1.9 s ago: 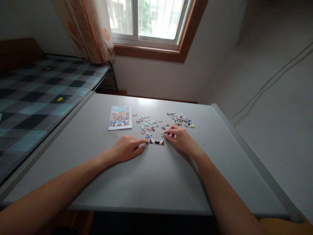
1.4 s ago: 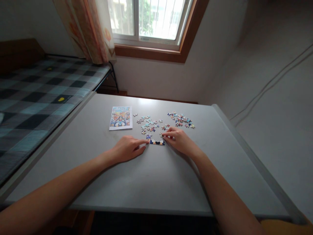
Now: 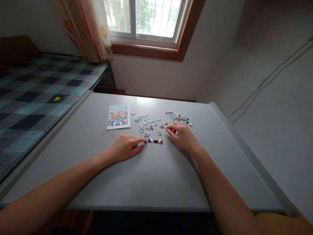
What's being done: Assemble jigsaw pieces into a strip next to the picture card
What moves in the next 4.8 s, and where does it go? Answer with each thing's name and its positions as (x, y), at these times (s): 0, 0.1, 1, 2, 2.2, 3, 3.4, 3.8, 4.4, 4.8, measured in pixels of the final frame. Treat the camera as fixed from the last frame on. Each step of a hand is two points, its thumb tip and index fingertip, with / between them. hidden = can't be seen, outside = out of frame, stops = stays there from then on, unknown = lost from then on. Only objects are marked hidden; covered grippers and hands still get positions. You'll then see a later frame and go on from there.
left hand: (142, 146)/(148, 142) (142, 146)/(148, 142) (142, 146)/(139, 147) (142, 146)/(134, 151) stops
right hand: (167, 129)/(165, 131) (167, 130)/(165, 131) (168, 130)/(165, 131) (167, 130)/(165, 131) (167, 130)/(165, 131) (171, 127)/(169, 130) (172, 126)/(170, 128) (173, 126)/(170, 128) (172, 128)/(169, 129) (175, 126)/(173, 128)

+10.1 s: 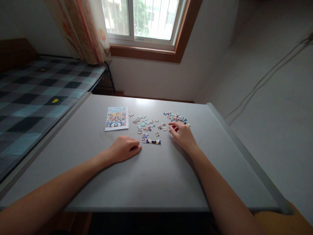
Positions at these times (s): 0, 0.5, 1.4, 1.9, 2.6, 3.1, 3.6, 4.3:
left hand: (140, 147)/(132, 151) (141, 147)/(133, 151) (141, 147)/(133, 151) (141, 147)/(132, 151) (140, 147)/(132, 150) (140, 147)/(132, 151) (139, 141)/(139, 140) (137, 140)/(139, 132)
right hand: (170, 127)/(167, 126) (170, 127)/(167, 127) (170, 127)/(167, 128) (180, 121)/(177, 118) (183, 120)/(180, 116) (179, 122)/(177, 120) stops

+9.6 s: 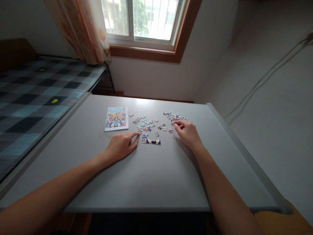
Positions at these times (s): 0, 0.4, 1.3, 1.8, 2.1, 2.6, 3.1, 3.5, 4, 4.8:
small blue-gray jigsaw piece: (134, 122) (134, 122) (133, 123) (133, 131) (132, 131) (133, 138) (132, 136) stops
left hand: (138, 140)/(139, 135) (137, 140)/(140, 135) (136, 135)/(137, 128) (134, 134)/(133, 130) (134, 134)/(131, 128) (136, 139)/(131, 141) (135, 138)/(129, 137) (135, 138)/(128, 138) (133, 139)/(130, 137) (129, 135)/(130, 133)

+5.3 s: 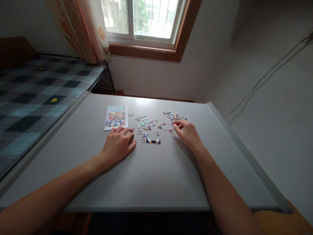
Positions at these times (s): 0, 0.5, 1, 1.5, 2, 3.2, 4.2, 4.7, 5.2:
left hand: (136, 140)/(134, 138) (136, 140)/(137, 130) (137, 141)/(136, 133) (137, 141)/(137, 133) (138, 140)/(139, 133) (137, 141)/(131, 146) stops

